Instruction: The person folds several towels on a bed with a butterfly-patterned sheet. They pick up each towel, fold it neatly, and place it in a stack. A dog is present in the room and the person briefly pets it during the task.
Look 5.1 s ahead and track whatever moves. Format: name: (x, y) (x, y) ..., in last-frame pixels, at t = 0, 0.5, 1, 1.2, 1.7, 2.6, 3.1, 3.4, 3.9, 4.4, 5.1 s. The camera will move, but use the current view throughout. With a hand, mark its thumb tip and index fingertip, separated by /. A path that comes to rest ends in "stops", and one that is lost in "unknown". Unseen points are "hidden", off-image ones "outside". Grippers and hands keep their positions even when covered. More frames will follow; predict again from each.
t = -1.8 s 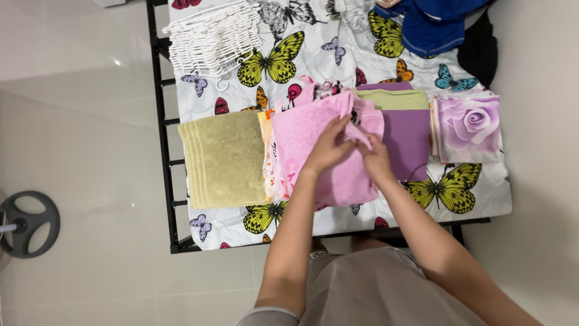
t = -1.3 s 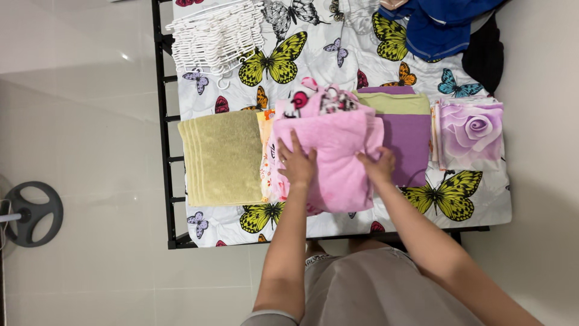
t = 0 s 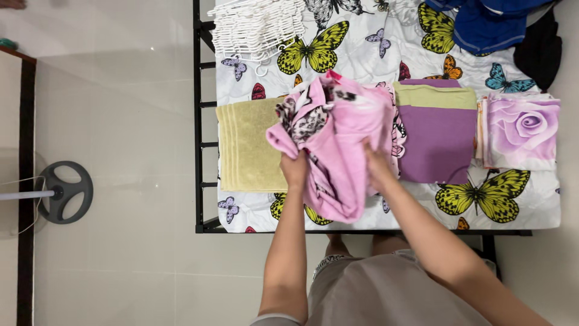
pink Hello Kitty towel: (339, 143) (358, 137) (354, 143) (353, 141) (349, 141) (365, 143) (364, 142) (369, 144) (371, 147) (371, 148) (367, 153)
left hand: (302, 149)/(292, 144) (343, 155)/(321, 140) (369, 167)/(339, 145) (376, 164)/(339, 129) (366, 158)/(347, 123) (329, 141)/(321, 125) (394, 160)/(382, 136) (386, 155)/(389, 138) (366, 150)/(367, 130) (357, 157)/(332, 130) (319, 194)/(312, 192)
right hand: (363, 140)/(362, 143) (402, 132)/(385, 131) (390, 146)/(409, 132) (373, 160)/(385, 136) (374, 161)/(389, 138) (386, 154)/(403, 129) (390, 155)/(391, 144) (426, 141)/(416, 135) (376, 156)/(383, 137) (387, 153)/(396, 134) (391, 187)/(419, 159)

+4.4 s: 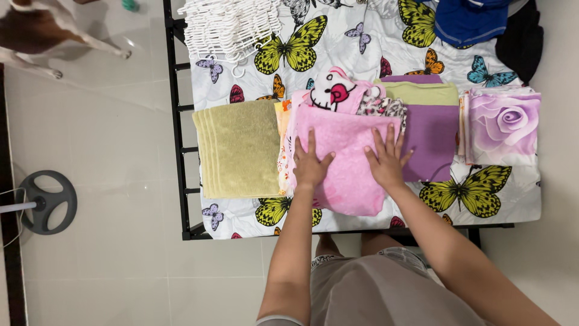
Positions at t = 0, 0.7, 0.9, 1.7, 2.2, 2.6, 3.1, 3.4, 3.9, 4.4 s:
pink Hello Kitty towel: (348, 145) (345, 150) (345, 150) (349, 142) (340, 139) (344, 135) (340, 115) (344, 95) (333, 142) (330, 150)
left hand: (335, 156)/(308, 129) (299, 194)/(294, 191) (310, 206)/(303, 198) (340, 187)/(339, 181) (328, 181)/(335, 178) (334, 181)/(339, 180) (270, 191)/(298, 181) (270, 152)/(304, 144) (297, 161)/(299, 159) (302, 169)/(298, 166)
right hand: (365, 150)/(374, 130) (369, 185)/(396, 155) (368, 192)/(394, 177) (365, 178)/(361, 178) (352, 171)/(359, 165) (356, 162)/(354, 161) (365, 135)/(354, 132) (382, 130)/(368, 122) (365, 168)/(363, 165) (350, 172)/(365, 161)

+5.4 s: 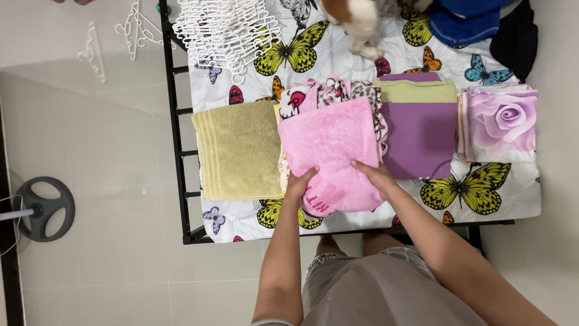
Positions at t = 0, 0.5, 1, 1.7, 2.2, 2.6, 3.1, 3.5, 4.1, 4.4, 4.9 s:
pink Hello Kitty towel: (333, 147) (330, 137) (339, 140) (338, 145) (332, 135) (352, 114) (510, 124) (464, 125) (470, 134) (444, 113) (422, 120)
left hand: (318, 170)/(300, 163) (307, 167)/(297, 158) (329, 175)/(303, 154) (309, 171)/(299, 165) (304, 174)/(304, 171) (313, 161)/(314, 158) (396, 159)/(389, 149) (396, 157)/(414, 157) (404, 157)/(414, 153) (383, 147)/(381, 137) (404, 151)/(388, 142)
right hand: (354, 163)/(360, 160) (354, 158)/(358, 146) (366, 161)/(377, 156) (369, 166)/(384, 153) (354, 155)/(357, 143) (391, 142)/(390, 129) (510, 152)/(520, 138) (439, 187)/(462, 147) (552, 138)/(522, 132) (495, 131)/(490, 130) (434, 169)/(443, 159)

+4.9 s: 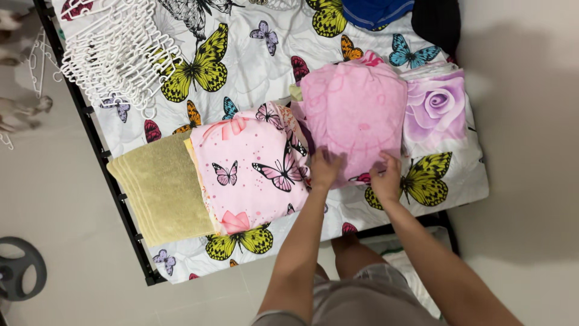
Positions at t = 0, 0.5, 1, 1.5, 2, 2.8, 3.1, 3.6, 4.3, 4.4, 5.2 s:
pink Hello Kitty towel: (353, 118) (349, 117) (393, 124) (408, 108) (213, 124) (286, 147) (281, 154) (279, 167) (271, 150) (266, 160) (275, 163)
left hand: (339, 157)/(324, 148) (379, 173)/(381, 159) (342, 134)/(317, 142) (296, 76)/(236, 49) (161, 209)/(100, 200) (251, 223)/(240, 217) (249, 213)/(225, 200) (307, 104)/(304, 92) (266, 79)/(266, 72) (272, 83)/(273, 70) (229, 213)/(207, 212)
right hand: (375, 168)/(382, 156) (363, 129)/(394, 95) (453, 146)/(465, 129) (538, 80)/outside (471, 164)/(496, 164) (375, 182)/(388, 171) (375, 163)/(385, 150) (352, 106)/(355, 101) (323, 66)/(326, 58) (307, 79)/(315, 59) (370, 176)/(367, 181)

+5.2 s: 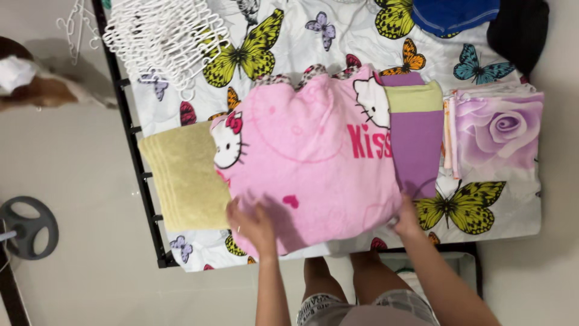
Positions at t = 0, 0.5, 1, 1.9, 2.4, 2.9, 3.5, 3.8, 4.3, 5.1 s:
pink Hello Kitty towel: (309, 158) (323, 146) (319, 130) (323, 160) (289, 164) (240, 171) (226, 180) (213, 191) (202, 201) (167, 158)
left hand: (258, 202)/(236, 197) (257, 215)/(261, 214) (192, 189)/(186, 166) (227, 232)/(241, 219) (222, 234)/(231, 217) (226, 235)/(236, 216) (211, 240)/(221, 219) (207, 265)/(183, 232) (193, 238)/(187, 221) (86, 182)/(44, 165)
right hand: (404, 188)/(397, 193) (423, 176)/(406, 170) (496, 78)/(470, 60) (467, 173)/(449, 164) (333, 149)/(340, 120) (215, 248)/(210, 220) (252, 279)/(211, 244) (242, 241)/(207, 229) (247, 245)/(211, 243) (271, 138)/(266, 121)

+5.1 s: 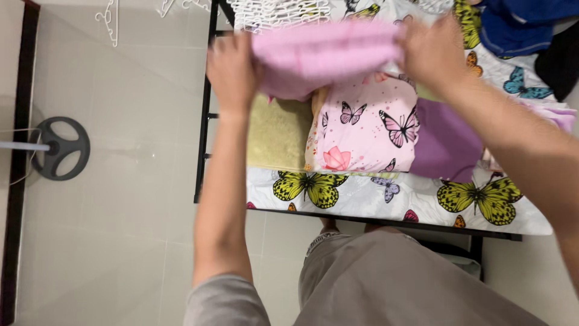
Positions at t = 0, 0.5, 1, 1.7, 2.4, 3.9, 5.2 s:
pink Hello Kitty towel: (324, 54) (361, 16) (396, 98) (372, 111) (371, 118) (372, 124) (378, 121)
left hand: (254, 58)/(246, 30) outside (281, 134)/(273, 117) (360, 164)/(360, 157) (373, 159)/(377, 160) (415, 170)/(401, 172) (379, 170)/(342, 169)

